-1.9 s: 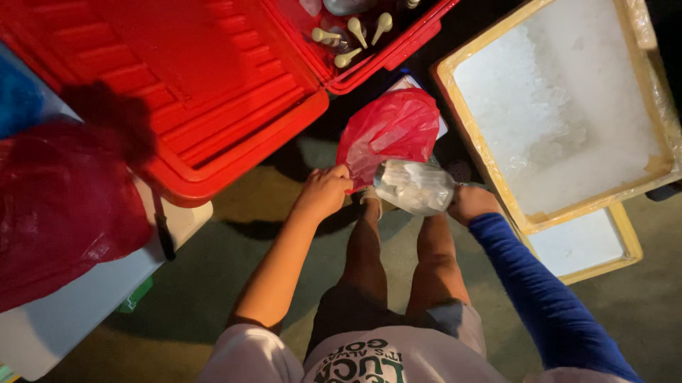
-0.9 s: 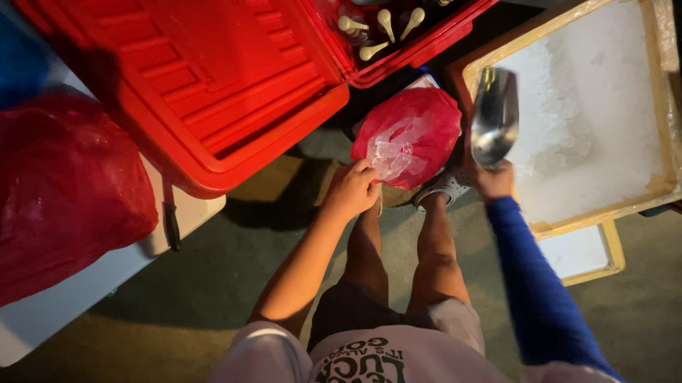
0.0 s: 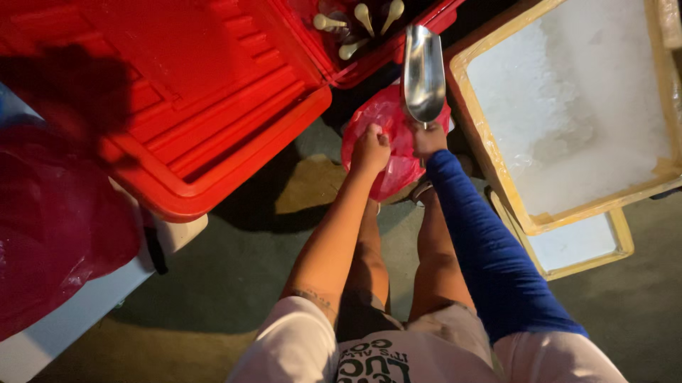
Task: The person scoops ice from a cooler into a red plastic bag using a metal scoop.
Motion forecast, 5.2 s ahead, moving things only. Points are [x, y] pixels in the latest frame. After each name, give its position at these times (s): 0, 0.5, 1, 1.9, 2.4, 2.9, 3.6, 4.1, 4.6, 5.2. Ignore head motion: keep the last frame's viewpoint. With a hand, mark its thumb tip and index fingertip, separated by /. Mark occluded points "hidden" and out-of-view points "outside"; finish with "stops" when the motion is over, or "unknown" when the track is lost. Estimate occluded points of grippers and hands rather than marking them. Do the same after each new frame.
metal ice scoop: [423, 77] [421, 92] [462, 98] [436, 226] outside outside outside outside outside outside
red plastic bag: [392, 143] [382, 142] [395, 137] [371, 287] outside outside outside outside outside outside
left hand: [386, 133]/[381, 129] [395, 126]/[393, 121] [387, 173]/[360, 164] [314, 308]/[321, 311] outside outside outside outside outside outside
right hand: [413, 119]/[406, 119] [414, 142]/[410, 144] [448, 158]/[452, 156] [471, 293]/[464, 291] outside outside outside outside outside outside

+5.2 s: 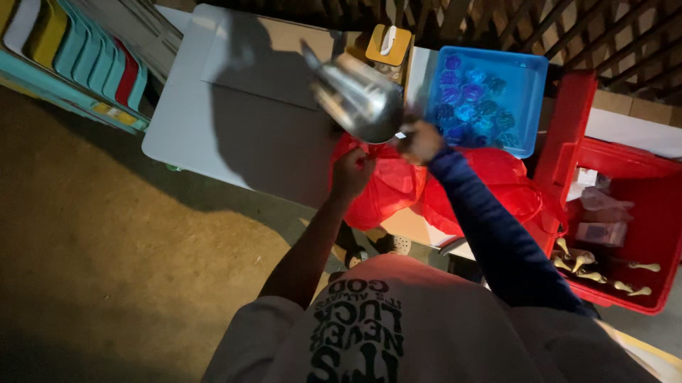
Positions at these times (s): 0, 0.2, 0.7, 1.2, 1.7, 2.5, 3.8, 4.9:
metal ice scoop: [358, 100] [400, 99] [357, 113] [404, 107] [376, 108] [393, 113] [403, 100] [388, 93]
left hand: [372, 159]/[368, 162] [370, 160]/[369, 163] [376, 156]/[378, 155] [377, 160]/[376, 160] [373, 153]/[366, 149] [362, 155]/[352, 158] [377, 157]/[374, 152] [388, 160]/[386, 155]
right hand: [390, 137]/[385, 135] [401, 156]/[397, 154] [380, 162]/[379, 152] [395, 167]/[393, 161] [397, 153]/[398, 153] [405, 152]/[409, 148] [391, 155]/[392, 155] [397, 145]/[397, 146]

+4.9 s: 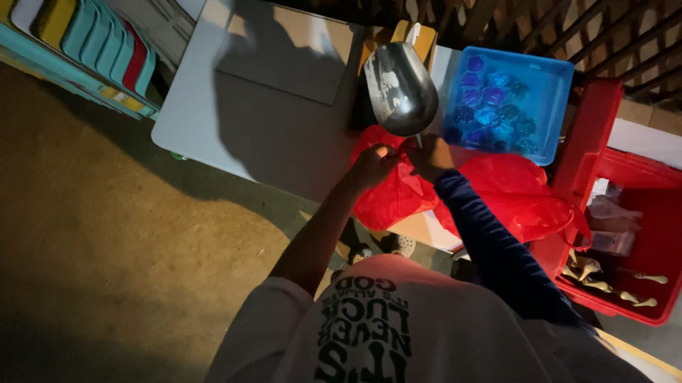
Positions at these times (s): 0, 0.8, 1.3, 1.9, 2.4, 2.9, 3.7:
metal ice scoop: [402, 90] [383, 116] [375, 123] [380, 109] stops
left hand: [398, 159]/[396, 153] [392, 166]/[394, 156] [394, 166]/[397, 154] [394, 160]/[392, 149] [394, 161]/[396, 148] [383, 158]/[381, 150] [385, 156]/[382, 146]
right hand: [408, 144]/[408, 145] [403, 160]/[403, 148] [405, 168]/[402, 148] [399, 163]/[397, 147] [393, 161]/[397, 135] [393, 161]/[397, 144] [393, 158]/[397, 147]

